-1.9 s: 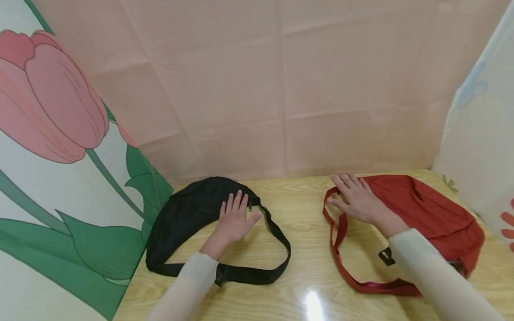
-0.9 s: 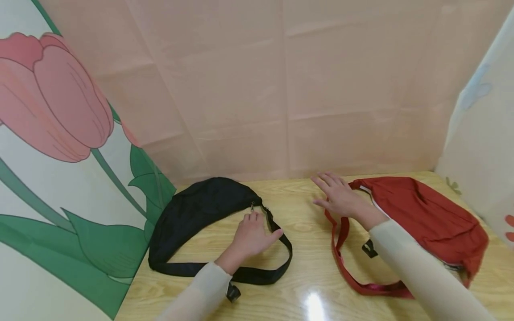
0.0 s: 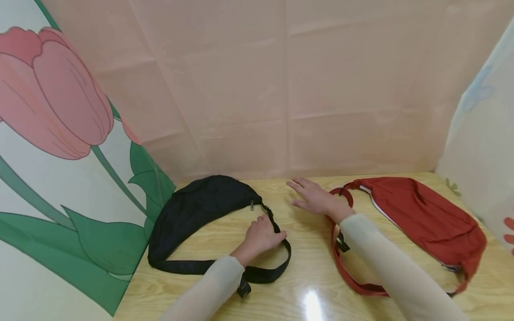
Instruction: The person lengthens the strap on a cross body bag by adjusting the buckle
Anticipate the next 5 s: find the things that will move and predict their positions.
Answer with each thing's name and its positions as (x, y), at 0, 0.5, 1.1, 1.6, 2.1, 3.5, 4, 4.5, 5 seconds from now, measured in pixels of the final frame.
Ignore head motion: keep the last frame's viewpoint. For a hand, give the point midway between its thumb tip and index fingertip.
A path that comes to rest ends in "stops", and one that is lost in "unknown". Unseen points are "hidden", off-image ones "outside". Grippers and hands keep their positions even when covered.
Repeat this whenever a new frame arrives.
black crossbody bag: (201, 202) (200, 201) (198, 203) (210, 204) (222, 206) stops
left hand: (285, 225) (275, 226) (262, 223) (264, 221) (274, 227) (273, 221) (277, 220) stops
right hand: (300, 193) (283, 207) (269, 213) (278, 215) (286, 226) (283, 217) stops

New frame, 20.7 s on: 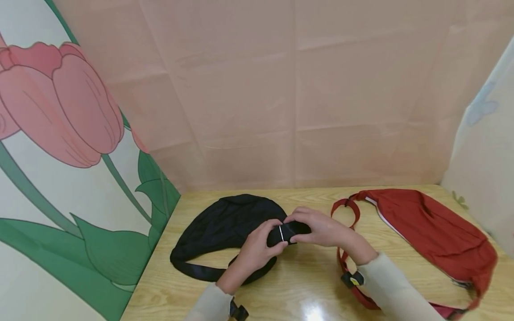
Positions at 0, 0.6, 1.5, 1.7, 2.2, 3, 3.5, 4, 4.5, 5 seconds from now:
left hand: (294, 232) (295, 232) (295, 233) (294, 233) (294, 234) (294, 234) (291, 235) (290, 237) (290, 243) (287, 249)
right hand: (297, 232) (298, 230) (299, 231) (300, 231) (298, 233) (298, 233) (298, 233) (299, 233) (295, 218) (284, 213)

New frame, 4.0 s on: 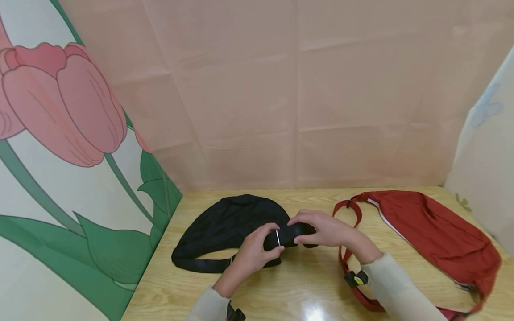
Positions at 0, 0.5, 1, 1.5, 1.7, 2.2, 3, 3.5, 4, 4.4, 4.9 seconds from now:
left hand: (292, 238) (291, 244) (288, 250) (286, 252) (282, 248) (268, 228) (260, 213) (261, 215) (262, 218) stops
right hand: (300, 234) (297, 218) (285, 214) (281, 227) (281, 226) (284, 227) (290, 224) (281, 224) (279, 232) (283, 226) (280, 225)

